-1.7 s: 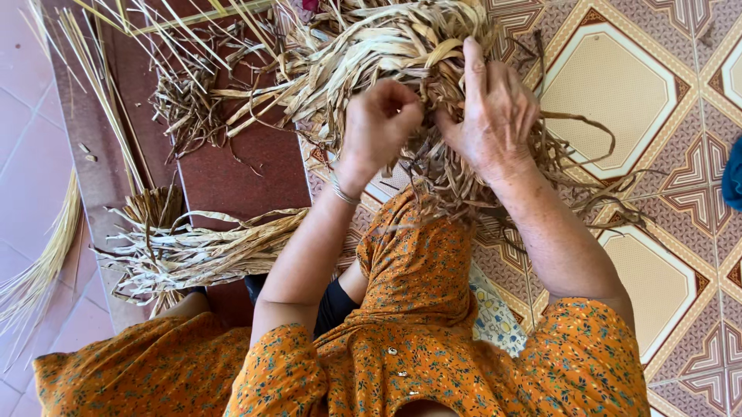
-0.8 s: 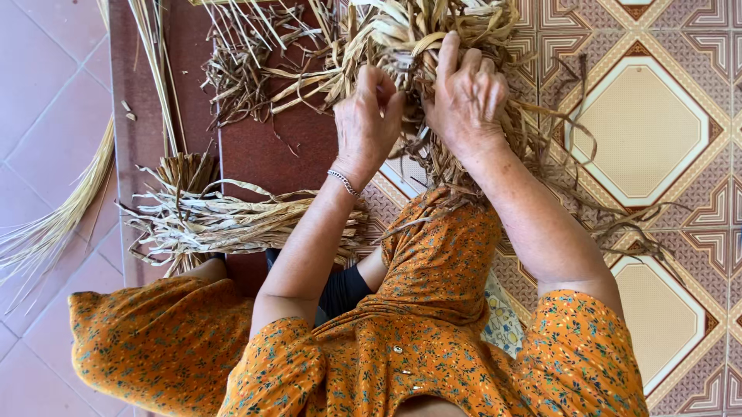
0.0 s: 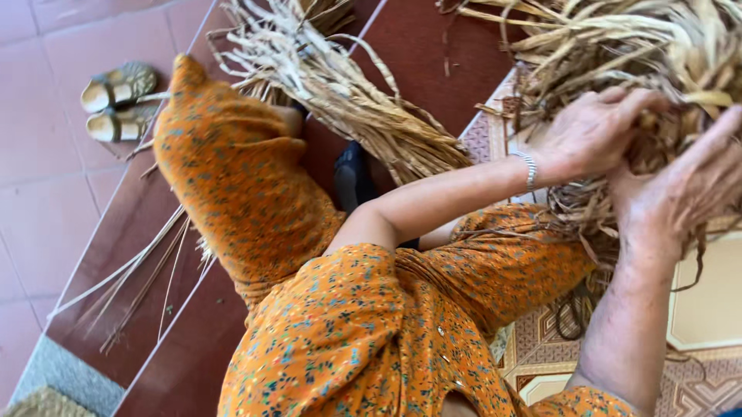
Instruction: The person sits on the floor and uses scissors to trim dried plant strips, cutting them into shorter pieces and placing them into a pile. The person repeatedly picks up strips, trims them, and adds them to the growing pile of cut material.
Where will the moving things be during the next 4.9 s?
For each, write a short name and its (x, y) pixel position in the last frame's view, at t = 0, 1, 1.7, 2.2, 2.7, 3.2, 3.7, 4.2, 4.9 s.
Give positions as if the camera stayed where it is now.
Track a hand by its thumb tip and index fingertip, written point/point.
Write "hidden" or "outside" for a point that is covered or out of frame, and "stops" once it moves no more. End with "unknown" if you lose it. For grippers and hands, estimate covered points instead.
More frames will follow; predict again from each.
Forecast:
large bundle of long dried plant strips: (638, 75) (645, 144) (652, 141) (650, 140) (651, 149) (664, 159) (678, 169) (668, 177) (667, 164)
left hand: (635, 135)/(656, 99) (551, 169)/(567, 154) (595, 232)/(584, 237) (557, 208)/(545, 209) (636, 85)/(719, 55) (671, 158)/(667, 153) (713, 169)/outside (688, 154)/(719, 145) (634, 212)/(682, 194)
right hand: (623, 163)/(737, 121) (662, 185)/outside (673, 184)/outside (640, 192)/outside (652, 187)/(727, 179) (643, 206)/(654, 191) (603, 212)/(680, 199) (612, 215)/(616, 219) (692, 210)/(699, 205)

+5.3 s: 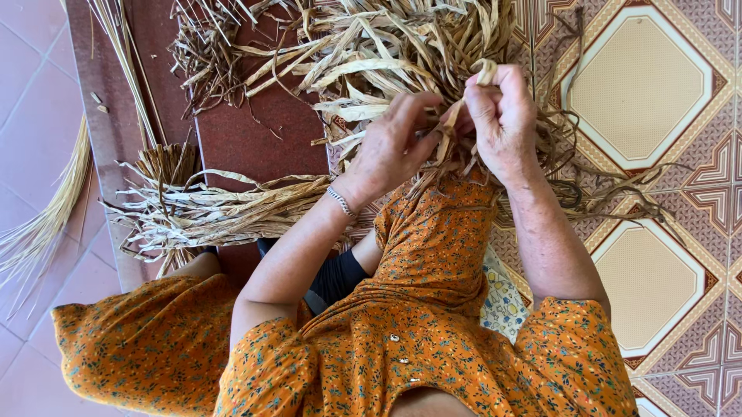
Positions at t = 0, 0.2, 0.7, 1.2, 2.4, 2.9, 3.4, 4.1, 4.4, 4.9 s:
large bundle of long dried plant strips: (423, 72) (423, 72) (439, 77) (419, 83) (506, 78) stops
few long dried plant strips: hidden hidden hidden hidden hidden (390, 97) (356, 103) (371, 144) (374, 153) (391, 106)
left hand: (433, 139)/(433, 103) (431, 139)/(443, 110) (420, 153)/(437, 130) (397, 202)/(407, 187) (350, 156)/(353, 145) (351, 153)/(353, 144) (313, 110)/(324, 103) (318, 135)/(327, 134) (321, 125)/(323, 121) (291, 111)/(301, 105)
right hand: (476, 85)/(477, 83) (544, 46)/(523, 66) (611, 18)/(604, 13) (443, 171)/(482, 67) (453, 84)/(453, 84) (388, 72)/(391, 74) (337, 107)/(344, 106) (364, 98)/(364, 93) (361, 89)/(364, 93) (328, 130)/(331, 97)

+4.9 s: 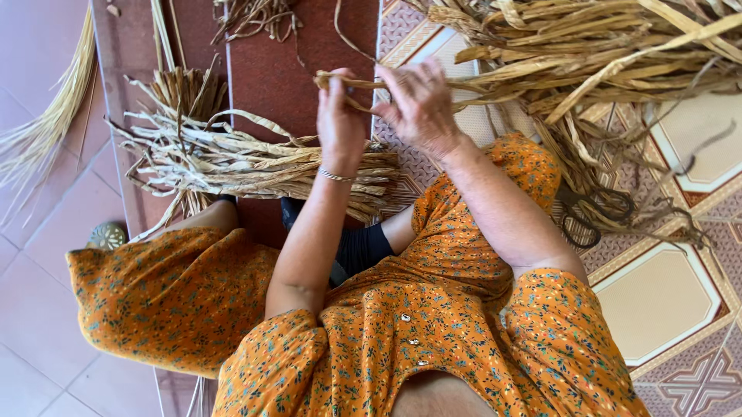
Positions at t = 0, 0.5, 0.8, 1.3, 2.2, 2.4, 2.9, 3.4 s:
few long dried plant strips: (446, 87) (336, 104) (308, 109) (315, 111) (394, 36) (396, 33) (380, 28) (352, 50)
left hand: (335, 78)/(347, 72) (144, 79)/(159, 74) (77, 118)/(86, 115) (128, 77)/(97, 73) (364, 81)/(368, 83) (357, 72)/(369, 81) (362, 78)/(360, 80) (346, 89)/(342, 88)
right hand: (374, 105)/(383, 68) (367, 113)/(380, 111) (379, 108)/(380, 96) (393, 91)/(390, 94) (610, 179)/(613, 178) (571, 201)/(577, 196) (584, 219)/(593, 191) (594, 224)/(604, 212)

